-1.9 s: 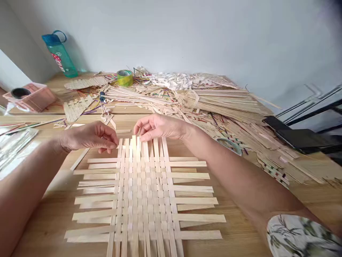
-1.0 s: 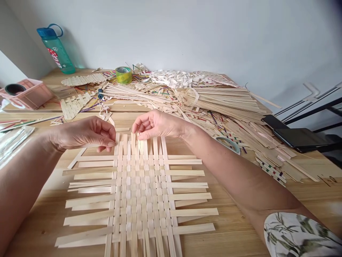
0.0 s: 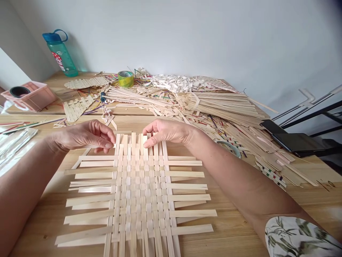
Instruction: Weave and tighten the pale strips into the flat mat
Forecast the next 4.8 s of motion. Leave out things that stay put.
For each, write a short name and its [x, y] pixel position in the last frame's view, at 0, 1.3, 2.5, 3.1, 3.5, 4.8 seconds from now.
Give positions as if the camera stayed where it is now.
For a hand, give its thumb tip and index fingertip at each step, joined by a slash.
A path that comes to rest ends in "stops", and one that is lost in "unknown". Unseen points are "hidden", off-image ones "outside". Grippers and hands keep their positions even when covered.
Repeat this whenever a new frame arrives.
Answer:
right hand: [143, 148]/[146, 145] [142, 138]/[140, 138] [142, 142]/[139, 141] [142, 144]/[139, 142] [141, 143]/[138, 144] [143, 141]/[144, 140]

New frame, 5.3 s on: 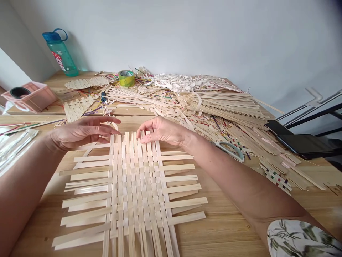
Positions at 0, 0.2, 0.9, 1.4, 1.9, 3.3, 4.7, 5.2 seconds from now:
woven mat of pale strips: [137, 191] [136, 195] [134, 198] [135, 201] [135, 197] [135, 198] [134, 185] [134, 185]
left hand: [114, 132]/[121, 124] [130, 135]/[129, 132] [133, 141]/[129, 148] [136, 143]/[131, 150] [133, 142]/[132, 149] [133, 145]/[130, 147] [115, 150]/[109, 151] [112, 156]/[112, 159]
right hand: [140, 143]/[138, 139] [135, 141]/[135, 141] [133, 142]/[135, 140] [136, 143]/[138, 147] [137, 143]/[138, 146] [138, 142]/[139, 140] [134, 153]/[136, 152] [132, 154]/[136, 154]

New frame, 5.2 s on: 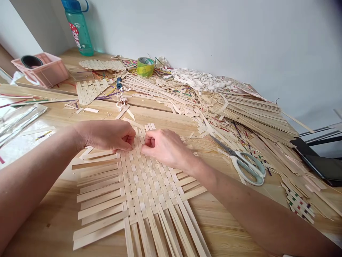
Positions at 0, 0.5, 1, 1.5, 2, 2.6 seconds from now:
woven mat of pale strips: [145, 182] [145, 182] [145, 181] [144, 178] [144, 179] [154, 181]
single pale weaving strip: [99, 144] [99, 144] [99, 144] [99, 144] [96, 146] [103, 133]
left hand: [125, 147]/[124, 151] [126, 147]/[124, 151] [125, 149]/[124, 150] [114, 132]/[105, 136] [99, 143]/[97, 146] [114, 134]/[115, 137]
right hand: [146, 148]/[150, 149] [146, 148]/[150, 150] [144, 148]/[149, 150] [155, 136]/[159, 134] [155, 148]/[159, 135] [164, 140]/[170, 138]

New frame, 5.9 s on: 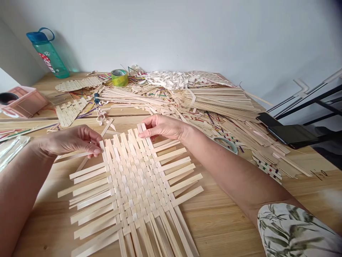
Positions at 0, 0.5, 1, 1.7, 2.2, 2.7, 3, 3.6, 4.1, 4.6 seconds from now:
woven mat of pale strips: [134, 182] [130, 181] [133, 182] [133, 184] [133, 184] [135, 184] [135, 182] [135, 175] [141, 181] [146, 182]
single pale weaving strip: [90, 151] [91, 148] [92, 149] [92, 150] [92, 150] [93, 151] [97, 152] [101, 147] [106, 150] [122, 143]
left hand: [100, 152]/[98, 156] [97, 151]/[100, 154] [97, 150]/[100, 154] [94, 151]/[100, 152] [93, 149]/[98, 153] [98, 151]/[104, 152] [101, 149]/[113, 136] [103, 143]/[102, 151] [146, 167]/[150, 153] [149, 171]/[153, 156]
right hand: [139, 137]/[142, 137] [142, 135]/[143, 135] [141, 133]/[140, 132] [140, 132]/[139, 132] [141, 133]/[138, 132] [142, 131]/[141, 132] [142, 128]/[148, 131] [140, 130]/[147, 133] [147, 142]/[155, 142] [161, 144]/[168, 147]

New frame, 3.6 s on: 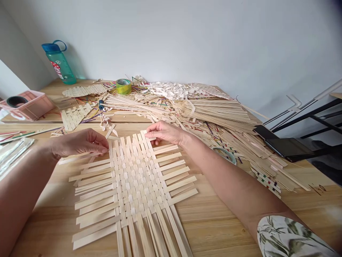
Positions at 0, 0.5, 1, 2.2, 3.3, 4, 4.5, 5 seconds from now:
woven mat of pale strips: [136, 182] [141, 189] [146, 191] [140, 185] stops
single pale weaving strip: [103, 152] [109, 156] [125, 150] [137, 150] [132, 156] [132, 156] [133, 154] [134, 153]
left hand: [106, 149]/[104, 156] [147, 174]/[151, 160] [150, 179]/[154, 163] [122, 157]/[128, 147] [121, 154]/[124, 152] [122, 155]/[125, 154] [130, 158]/[133, 156] [131, 157]/[135, 154]
right hand: [143, 137]/[149, 140] [148, 149]/[156, 149] [162, 152]/[169, 155] [170, 153]/[179, 156] [146, 168]/[154, 150] [146, 170]/[154, 150] [146, 169]/[146, 149] [146, 169]/[146, 148]

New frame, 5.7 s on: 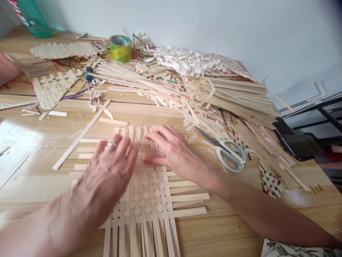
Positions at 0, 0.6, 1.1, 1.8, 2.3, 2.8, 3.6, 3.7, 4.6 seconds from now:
right hand: [145, 161]/[145, 142] [144, 153]/[138, 150] [148, 148]/[136, 148] [148, 147]/[142, 149] [154, 143]/[145, 148] [152, 143]/[145, 147] [147, 131]/[147, 133] [143, 129]/[148, 133] [143, 132]/[157, 137]

